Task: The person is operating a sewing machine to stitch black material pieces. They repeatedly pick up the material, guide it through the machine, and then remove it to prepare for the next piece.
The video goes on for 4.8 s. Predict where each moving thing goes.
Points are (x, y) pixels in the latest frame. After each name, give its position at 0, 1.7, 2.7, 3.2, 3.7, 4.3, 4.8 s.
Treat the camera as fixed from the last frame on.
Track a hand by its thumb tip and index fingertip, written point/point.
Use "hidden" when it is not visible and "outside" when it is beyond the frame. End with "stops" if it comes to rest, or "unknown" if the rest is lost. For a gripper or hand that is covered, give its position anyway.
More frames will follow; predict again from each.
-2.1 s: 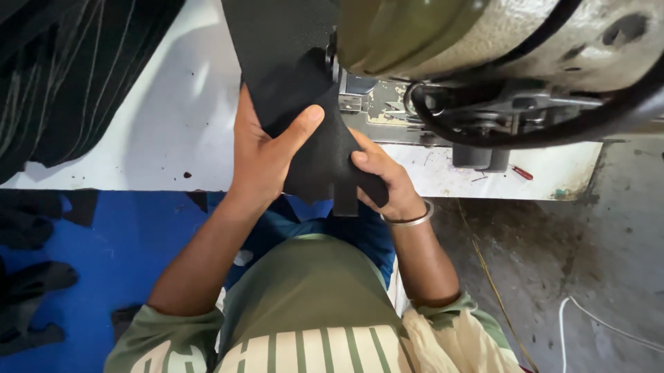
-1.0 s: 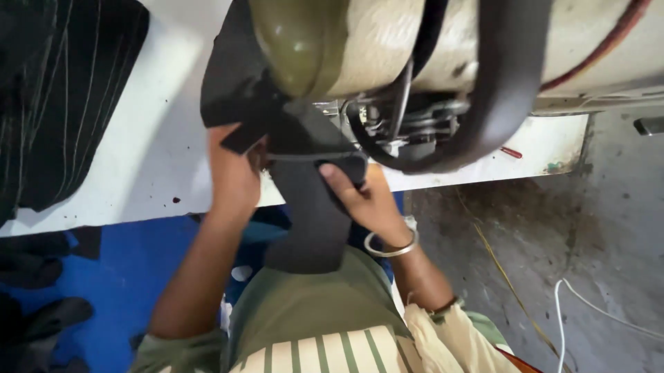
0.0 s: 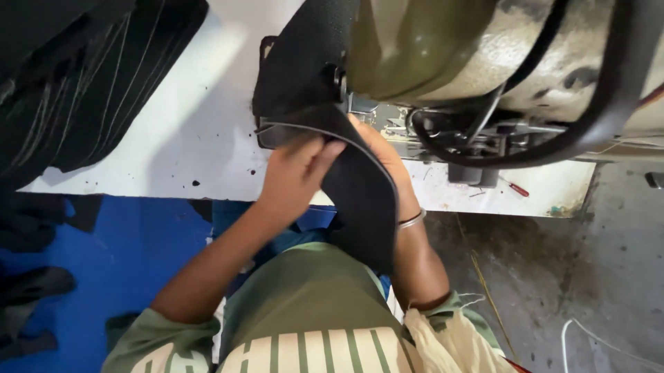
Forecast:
black cut fabric piece: (327, 124) (307, 135) (313, 136) (303, 113) (252, 133) stops
right hand: (353, 135)/(341, 122) (340, 132)/(336, 139) (349, 137)/(344, 136) (616, 188)/(654, 193) unknown

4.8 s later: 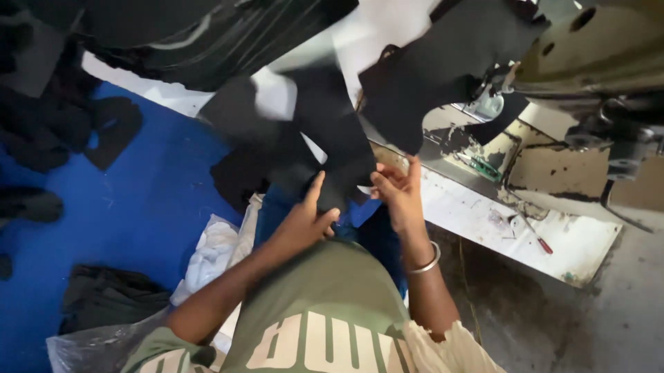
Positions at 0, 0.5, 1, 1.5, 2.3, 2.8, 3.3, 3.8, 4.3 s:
black cut fabric piece: (301, 140) (324, 139) (330, 165) (330, 183) (335, 190) (372, 223) (401, 152) (403, 112) (404, 105)
left hand: (333, 210)/(319, 169) (325, 184)/(329, 158) (327, 206)/(330, 197) (330, 211)/(318, 205) (343, 228)/(339, 217) (374, 211)/(374, 201) (443, 137)/(441, 95) (449, 85)/(456, 34) (440, 69)/(431, 37)
right hand: (375, 178)/(396, 148) (390, 176)/(399, 164) (384, 193)/(385, 187) (348, 212)/(349, 206) (355, 222)/(356, 210) (387, 224)/(389, 214) (436, 167)/(428, 144) (441, 124)/(426, 112) (445, 116)/(451, 143)

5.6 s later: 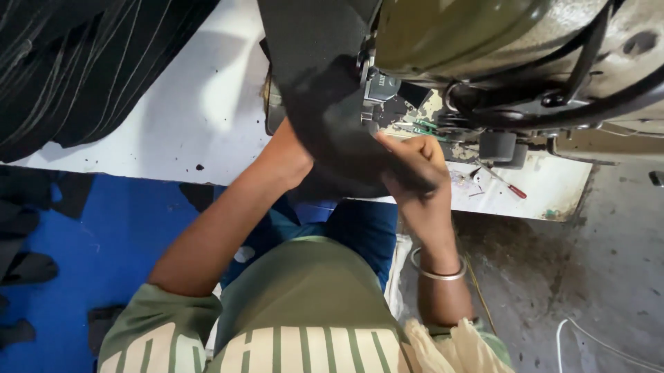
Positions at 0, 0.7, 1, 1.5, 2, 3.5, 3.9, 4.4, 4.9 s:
black cut fabric piece: (332, 109) (328, 104) (329, 110) (337, 116) (342, 106) (341, 120) (341, 117) (310, 111) (339, 94)
left hand: (337, 125)/(341, 107) (340, 131)/(341, 111) (335, 131)/(332, 106) (339, 79)/(318, 41) (363, 25)/(358, 5) (321, 63)/(313, 14) (347, 26)/(338, 15) unknown
right hand: (386, 173)/(393, 134) (372, 184)/(361, 137) (373, 167)/(341, 153) (387, 135)/(345, 119) (392, 136)/(352, 95) (357, 115)/(309, 113) (378, 97)/(325, 99) (365, 107)/(350, 113) (359, 117)/(357, 115)

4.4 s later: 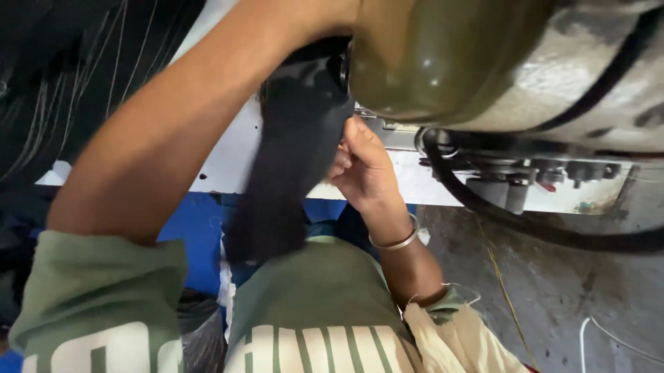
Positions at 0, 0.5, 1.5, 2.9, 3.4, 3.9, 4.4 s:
black cut fabric piece: (296, 130) (319, 104) (325, 77) (292, 122) stops
black cut fabric piece: hidden hidden hidden (287, 182) (285, 181) (282, 211) (281, 210)
right hand: (357, 120)/(342, 127) (352, 130)/(351, 126) (624, 167)/outside (331, 184)/(350, 145) (304, 226)/(305, 201) (308, 233)/(313, 226) (304, 237)/(316, 228)

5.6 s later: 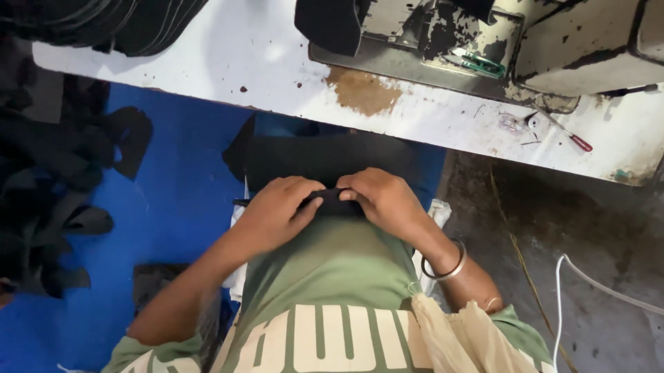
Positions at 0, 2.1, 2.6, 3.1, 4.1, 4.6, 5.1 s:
black cut fabric piece: (330, 176) (329, 49) (397, 78) (359, 72) (342, 56) (342, 72) (327, 68)
right hand: (343, 198)/(341, 186) (373, 70)/(394, 81) (385, 137)/(392, 114) (401, 120)/(412, 90) (391, 128)/(354, 105) (399, 100)/(358, 74) (387, 77)/(354, 58)

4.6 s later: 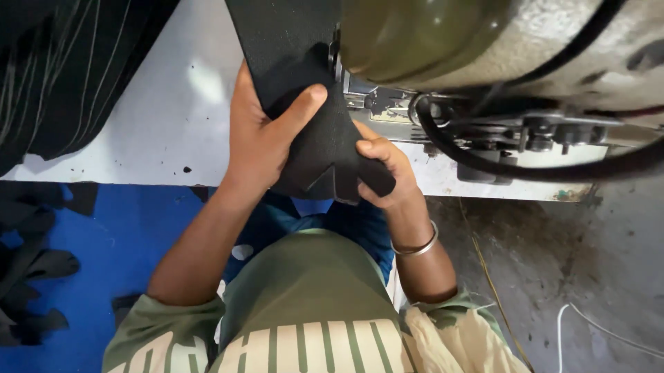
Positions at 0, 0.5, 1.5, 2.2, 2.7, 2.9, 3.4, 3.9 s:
black cut fabric piece: (311, 119) (296, 116) (385, 106) (347, 96) (347, 124) (340, 119) (319, 103) (319, 97)
left hand: (317, 92)/(293, 49) (326, 20)/(313, 6) (354, 83)/(375, 87) (322, 103)/(338, 106) (333, 30)/outside (361, 7)/outside unknown
right hand: (366, 142)/(327, 115) (353, 125)/(322, 102) (409, 143)/(399, 141) (388, 85)/(363, 91) (376, 100)/(357, 101) (373, 112)/(355, 114) (361, 102)/(365, 99) (353, 104)/(352, 108)

